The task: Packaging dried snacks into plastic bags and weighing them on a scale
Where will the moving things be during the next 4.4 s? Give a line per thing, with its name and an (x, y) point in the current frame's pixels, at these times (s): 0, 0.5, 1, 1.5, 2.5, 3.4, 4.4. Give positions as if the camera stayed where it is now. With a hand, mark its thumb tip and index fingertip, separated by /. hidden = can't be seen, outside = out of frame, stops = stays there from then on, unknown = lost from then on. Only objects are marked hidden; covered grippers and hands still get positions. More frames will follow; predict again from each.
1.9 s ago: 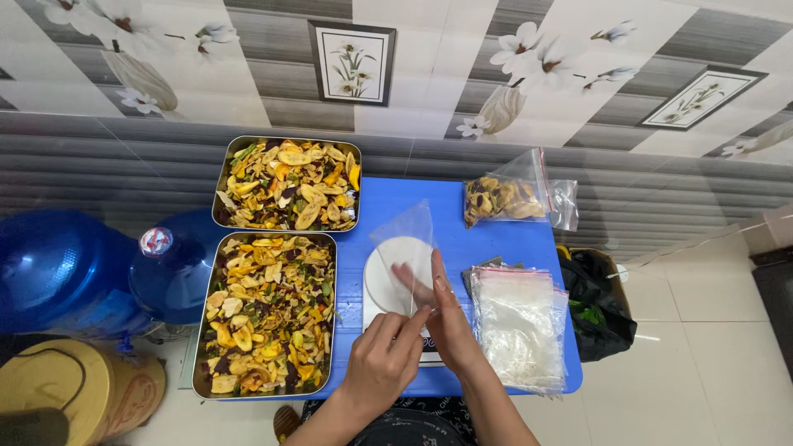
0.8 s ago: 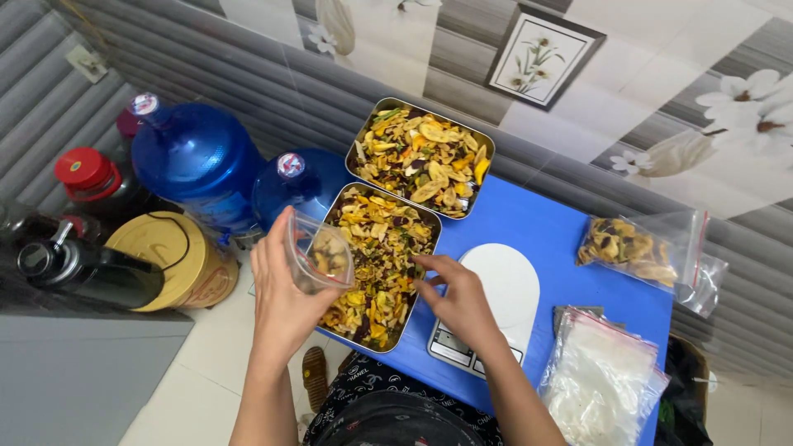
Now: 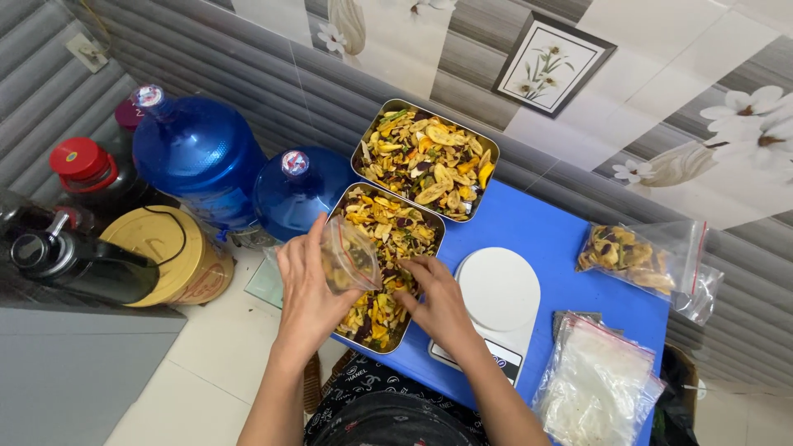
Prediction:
clear plastic zip bag: (347, 259) (367, 261) (367, 259) (379, 264) (332, 259) (347, 262) (346, 261)
left hand: (366, 285)/(325, 213) (378, 290)/(351, 215) (372, 289)/(354, 219) (387, 295)/(375, 225) (377, 285)/(316, 208) (379, 292)/(327, 215) (381, 289)/(327, 215)
right hand: (396, 297)/(400, 263) (385, 308)/(387, 283) (401, 279)/(400, 264) (395, 265)/(396, 246) (432, 330)/(427, 317) (427, 288)/(426, 282) (375, 318)/(388, 307)

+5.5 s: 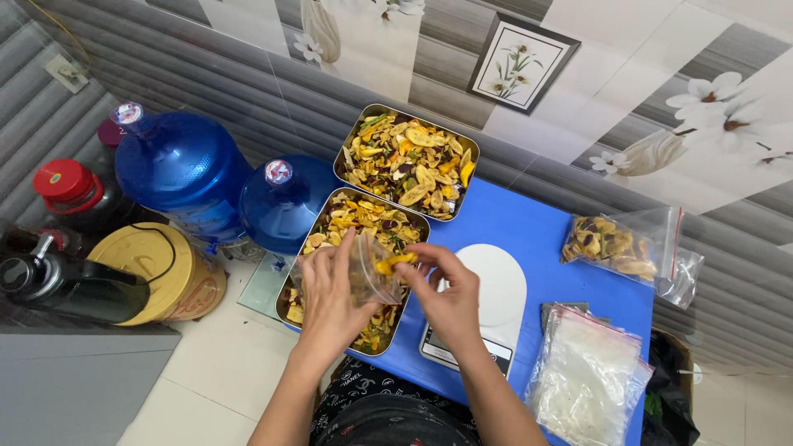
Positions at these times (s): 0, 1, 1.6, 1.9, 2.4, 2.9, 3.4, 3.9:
clear plastic zip bag: (365, 270) (328, 264) (344, 266) (357, 268) (366, 276) (336, 272) stops
left hand: (380, 297)/(351, 227) (367, 285)/(306, 222) (369, 291)/(319, 219) (374, 293)/(339, 222) (378, 307)/(362, 231) (371, 294)/(313, 223) (369, 299)/(315, 231) (368, 300)/(316, 232)
right hand: (396, 267)/(407, 248) (374, 299)/(376, 283) (400, 274)/(395, 269) (424, 251)/(414, 244) (386, 283)/(380, 280) (413, 246)/(406, 223) (396, 239)/(396, 211) (395, 238)/(393, 214)

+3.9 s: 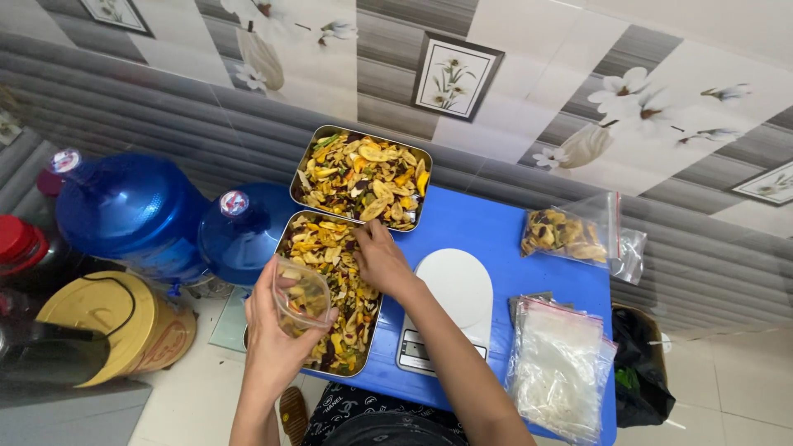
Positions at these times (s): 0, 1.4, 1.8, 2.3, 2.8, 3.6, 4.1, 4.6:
clear plastic zip bag: (301, 297) (335, 284) (334, 288) (329, 293) (275, 299) (308, 291) (320, 290) (338, 287)
left hand: (336, 320)/(274, 258) (354, 307)/(311, 245) (356, 311)/(321, 248) (352, 314)/(313, 249) (317, 312)/(250, 256) (337, 315)/(280, 252) (345, 312)/(293, 248) (356, 311)/(316, 249)
right hand: (359, 254)/(355, 231) (344, 269)/(346, 248) (345, 290)/(334, 280) (340, 296)/(325, 294) (372, 265)/(362, 251) (361, 268)/(350, 251) (361, 263)/(363, 242) (353, 283)/(348, 254)

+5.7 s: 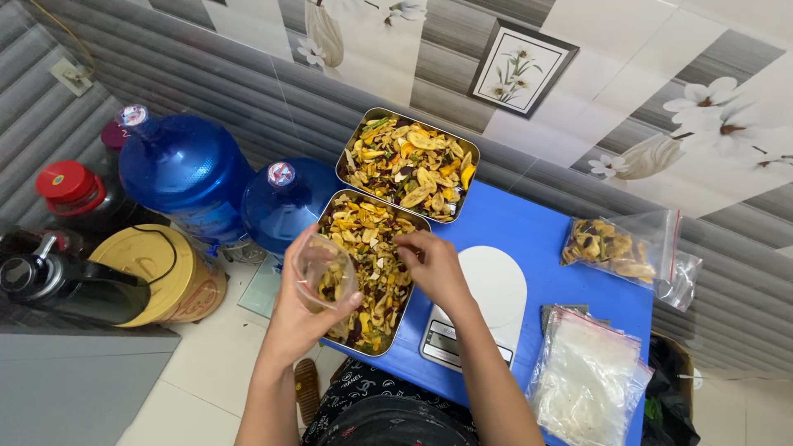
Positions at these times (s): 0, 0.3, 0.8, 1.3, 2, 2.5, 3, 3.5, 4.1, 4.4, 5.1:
clear plastic zip bag: (325, 273) (326, 271) (340, 269) (351, 267) (364, 273) (364, 273) (323, 272) (332, 271) (341, 270) (345, 270) (366, 271)
left hand: (362, 300)/(315, 226) (365, 290)/(312, 227) (371, 288)/(322, 225) (374, 295)/(332, 224) (380, 302)/(354, 230) (377, 304)/(349, 231) (357, 295)/(312, 228) (366, 289)/(314, 226) (371, 293)/(324, 228) (369, 295)/(327, 228) (382, 299)/(351, 229)
right hand: (403, 253)/(394, 242) (389, 271)/(384, 246) (393, 268)/(384, 256) (399, 252)/(398, 236) (379, 280)/(371, 269) (378, 268)/(365, 259) (407, 262)/(398, 246) (396, 269)/(390, 241) (395, 268)/(385, 246) (388, 263)/(383, 247) (378, 267)/(376, 256)

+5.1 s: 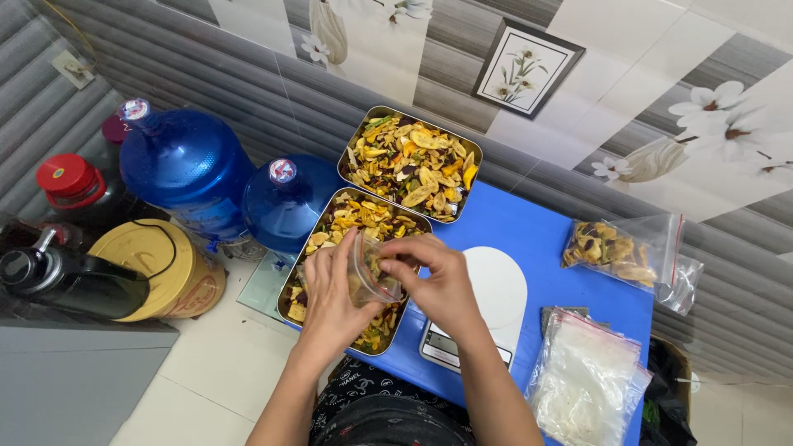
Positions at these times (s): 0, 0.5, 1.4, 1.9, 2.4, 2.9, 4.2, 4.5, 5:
clear plastic zip bag: (369, 270) (368, 274) (327, 267) (330, 266) (335, 267) (340, 268) (373, 278) (360, 273) (323, 267)
left hand: (384, 298)/(355, 228) (385, 303)/(362, 233) (366, 290)/(316, 224) (366, 284)/(315, 224) (371, 286)/(319, 225) (374, 288)/(323, 224) (393, 307)/(369, 233) (380, 300)/(345, 225) (361, 288)/(306, 225)
right hand: (382, 266)/(380, 255) (377, 281)/(365, 273) (391, 305)/(384, 268) (382, 317)/(379, 272) (380, 300)/(378, 273) (385, 292)/(378, 271) (381, 290)/(367, 280) (397, 258)/(394, 245) (388, 284)/(382, 266)

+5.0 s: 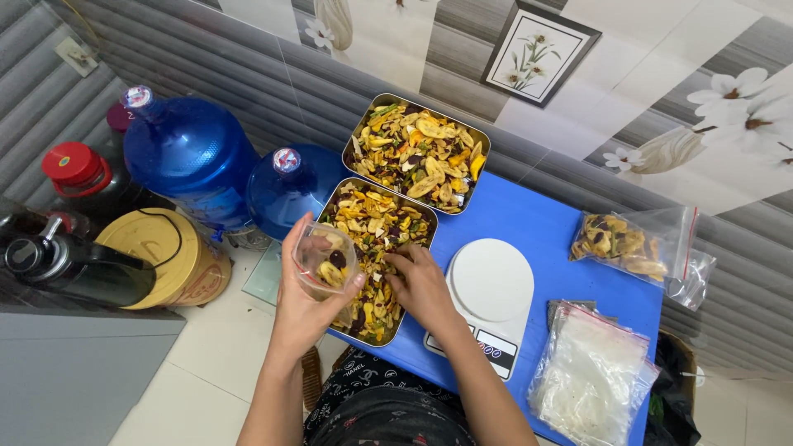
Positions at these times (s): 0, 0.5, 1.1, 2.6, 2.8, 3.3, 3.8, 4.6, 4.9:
clear plastic zip bag: (325, 260) (342, 261) (373, 267) (330, 259) (338, 259) (345, 262) (349, 262) (377, 272) (378, 275)
left hand: (364, 281)/(308, 217) (374, 278)/(322, 219) (391, 293)/(358, 223) (367, 277)/(313, 216) (373, 278)/(319, 216) (374, 278)/(325, 216) (377, 281)/(328, 218) (394, 302)/(373, 227) (396, 302)/(374, 228)
right hand: (391, 277)/(386, 258) (407, 252)/(405, 243) (394, 266)/(396, 250) (390, 302)/(386, 277) (387, 303)/(386, 283) (386, 293)/(384, 286) (392, 270)/(395, 260) (389, 277)/(381, 275) (391, 296)/(375, 292)

